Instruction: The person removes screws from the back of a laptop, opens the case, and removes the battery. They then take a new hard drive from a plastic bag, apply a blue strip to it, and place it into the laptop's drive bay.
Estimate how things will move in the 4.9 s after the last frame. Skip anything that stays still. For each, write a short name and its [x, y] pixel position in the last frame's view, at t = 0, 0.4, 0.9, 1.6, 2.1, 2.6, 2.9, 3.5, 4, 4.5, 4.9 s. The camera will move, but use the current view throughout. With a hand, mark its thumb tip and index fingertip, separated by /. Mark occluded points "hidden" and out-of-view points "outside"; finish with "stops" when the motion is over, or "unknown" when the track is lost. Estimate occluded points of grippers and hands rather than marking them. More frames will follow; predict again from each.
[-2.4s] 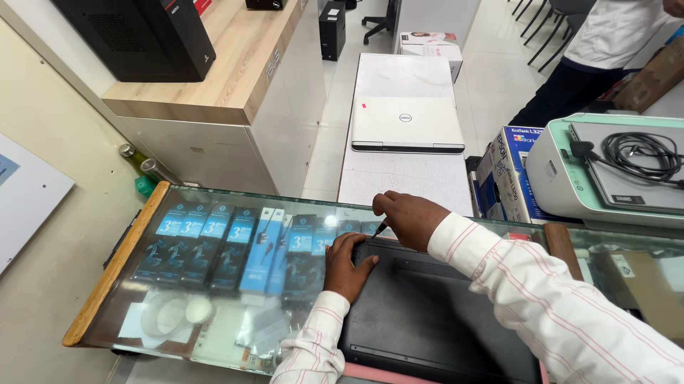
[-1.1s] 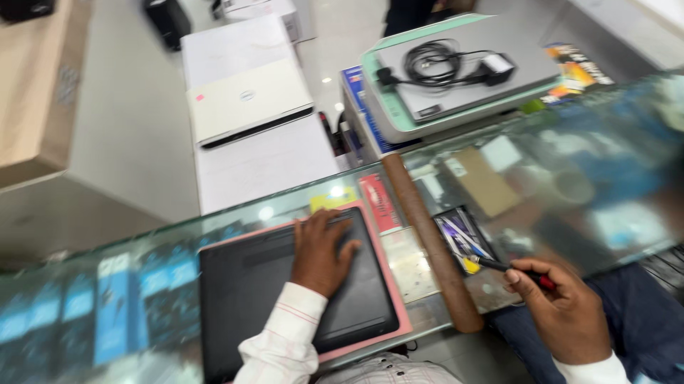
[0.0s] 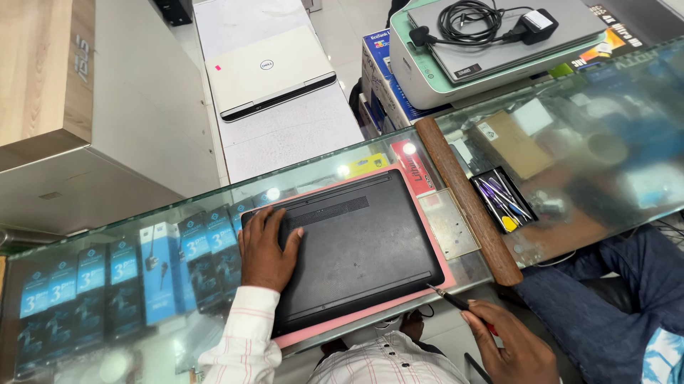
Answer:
black and red screwdriver: [465, 307] [469, 313] [466, 319] [444, 299] [444, 294] [458, 296] [457, 296] [452, 294] [451, 296] [446, 295] [447, 291]
left hand: [300, 233]/[281, 211] [302, 211]/[290, 195] [311, 202]/[305, 194] [313, 204]/[305, 193] [332, 208]/[316, 186] [393, 247]/[378, 209] [399, 253]/[384, 214] [399, 255]/[389, 217] [427, 295]/[430, 284] [425, 293]/[428, 279] [424, 287]/[436, 271]
right hand: [467, 318]/[473, 307] [471, 321]/[480, 312] [461, 327]/[472, 315] [456, 322]/[450, 307] [449, 306]/[452, 287] [454, 303]/[470, 283] [457, 304]/[463, 287] [469, 306]/[476, 294] [454, 313]/[460, 293] [452, 312]/[452, 293] [458, 313]/[456, 293]

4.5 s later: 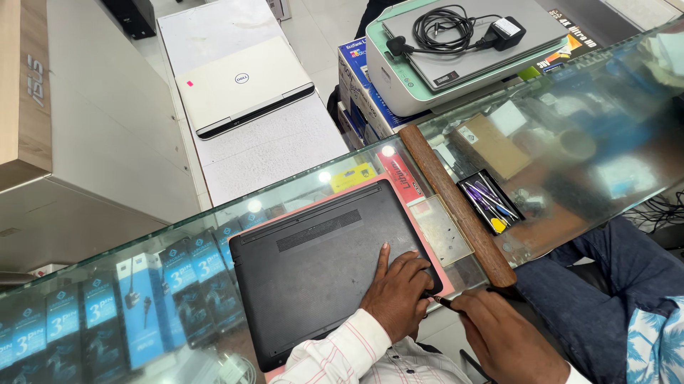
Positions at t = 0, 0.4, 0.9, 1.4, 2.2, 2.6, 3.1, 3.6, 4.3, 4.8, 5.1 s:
black laptop: [331, 269] [329, 268] [322, 263] [322, 261] [326, 257] [337, 252] [329, 254] [330, 255] [318, 261] [322, 257] [325, 254]
black and red screwdriver: [449, 304] [448, 299] [448, 289] [441, 288] [439, 294] [334, 316] [328, 316] hidden hidden hidden hidden
left hand: [426, 303]/[428, 288] [424, 297]/[434, 279] [417, 285]/[422, 270] [417, 286]/[422, 269] [377, 302]/[374, 261] [293, 310]/[285, 289] [271, 330]/[256, 307] [271, 321]/[253, 296] [321, 325]/[321, 310] [326, 317]/[315, 309] [369, 331]/[307, 307]
right hand: [457, 321]/[455, 302] [461, 320]/[458, 301] [461, 307]/[461, 289] [451, 298]/[455, 286] [434, 306]/[438, 279] [340, 320]/[343, 309] [325, 320]/[333, 302] [331, 327]/[337, 312] [336, 315]/[329, 310] [325, 325]/[311, 315] [311, 327]/[302, 304]

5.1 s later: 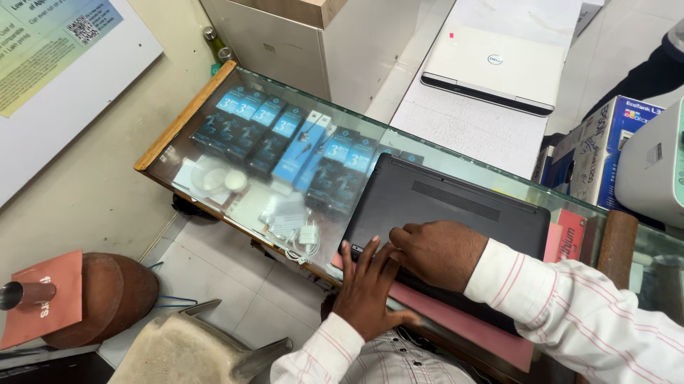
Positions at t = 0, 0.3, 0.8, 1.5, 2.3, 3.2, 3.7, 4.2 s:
black and red screwdriver: hidden hidden hidden hidden [515, 240] [507, 260] [379, 255] [374, 265]
left hand: [420, 316]/[396, 252] [422, 301]/[399, 250] [431, 284]/[405, 230] [407, 271]/[402, 243] [465, 268]/[463, 263] [363, 217]/[364, 194] [363, 257]/[364, 217] [364, 259]/[368, 217]
right hand: [395, 262]/[401, 244] [400, 266]/[393, 241] [408, 257]/[384, 237] [420, 246]/[425, 229] [532, 246]/[532, 231] [505, 273]/[510, 255] [383, 272]/[391, 262] [371, 282]/[384, 278]

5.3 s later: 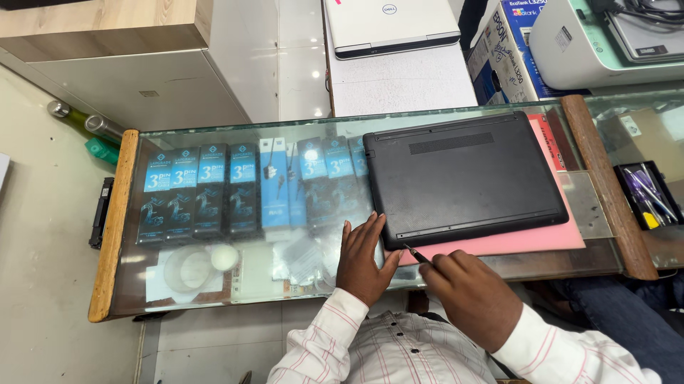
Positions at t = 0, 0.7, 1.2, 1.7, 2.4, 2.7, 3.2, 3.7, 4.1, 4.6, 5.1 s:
black and red screwdriver: [420, 257] [416, 255] [416, 253] [417, 250] [415, 247] [416, 246] [418, 248] [417, 248] [420, 244] [486, 226] [532, 246]
left hand: [400, 253]/[381, 215] [400, 252]/[381, 214] [400, 252]/[381, 214] [400, 252]/[380, 215] [401, 251]/[382, 211] [400, 250]/[381, 210] [399, 251]/[386, 231] [401, 253]/[396, 247] [400, 251]/[394, 244] [416, 247]/[403, 228] [520, 248]/[513, 243]
right hand: [444, 290]/[428, 271] [439, 282]/[423, 258] [439, 277]/[425, 255] [426, 268]/[427, 249] [436, 262]/[421, 243] [435, 265]/[417, 250] [426, 270]/[441, 265] [437, 272]/[417, 256] [428, 259]/[433, 242] [481, 241]/[479, 226] [516, 268]/[506, 257]

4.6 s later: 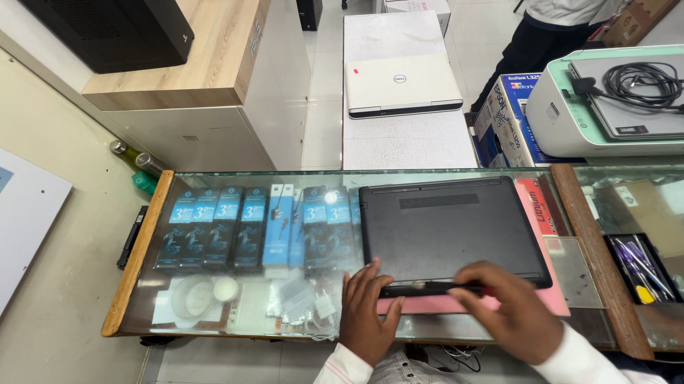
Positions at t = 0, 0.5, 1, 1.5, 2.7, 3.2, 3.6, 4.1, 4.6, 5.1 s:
black laptop: [451, 235] [451, 235] [451, 235] [451, 235] [443, 244] [441, 243] [464, 223] [475, 210] [470, 224] [473, 236]
black and red screwdriver: [454, 285] [518, 306] [612, 285] [575, 270] stops
left hand: [401, 299]/[389, 279] [499, 311]/[496, 305] [507, 297]/[498, 280] [478, 275]/[466, 259] [379, 193]/[357, 175] [361, 207]/[344, 193] [363, 203]/[344, 178] [376, 230]/[346, 194] [530, 242]/[524, 229] [532, 244]/[527, 247]
right hand: [458, 299]/[458, 285] [498, 332]/[491, 319] [578, 300]/[587, 294] [633, 271]/[635, 258] [524, 215]/[515, 212] [495, 197]/[500, 195] [542, 188]/[532, 186] [566, 229]/[564, 203] [567, 250]/[592, 229] [570, 269]/[591, 247]

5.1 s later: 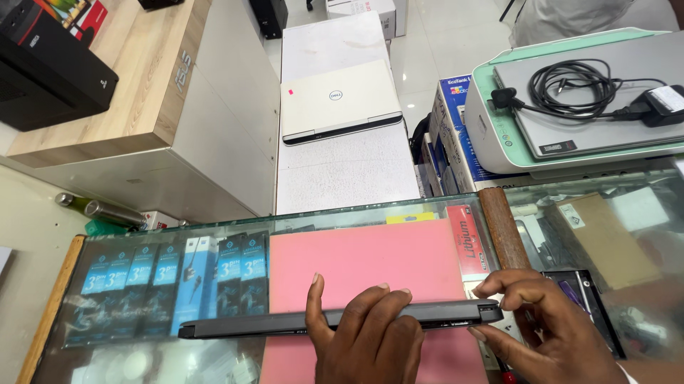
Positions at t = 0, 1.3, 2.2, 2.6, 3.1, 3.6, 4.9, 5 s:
black laptop: [342, 321] [342, 299] [370, 292] [409, 283] [388, 303] [366, 322] stops
left hand: [419, 321]/[405, 331] [423, 324]/[393, 316] [423, 323]/[397, 313] [291, 314]/[247, 303] [243, 329]/[212, 314] [252, 349]/[218, 329] [267, 350]/[246, 325] [270, 350]/[249, 325]
right hand: [485, 334]/[505, 307] [460, 318]/[467, 288] [495, 298]/[510, 281] [486, 278]/[493, 254] [454, 287]/[466, 264] [330, 343]/[342, 304] [371, 332]/[379, 297] [374, 332]/[383, 296]

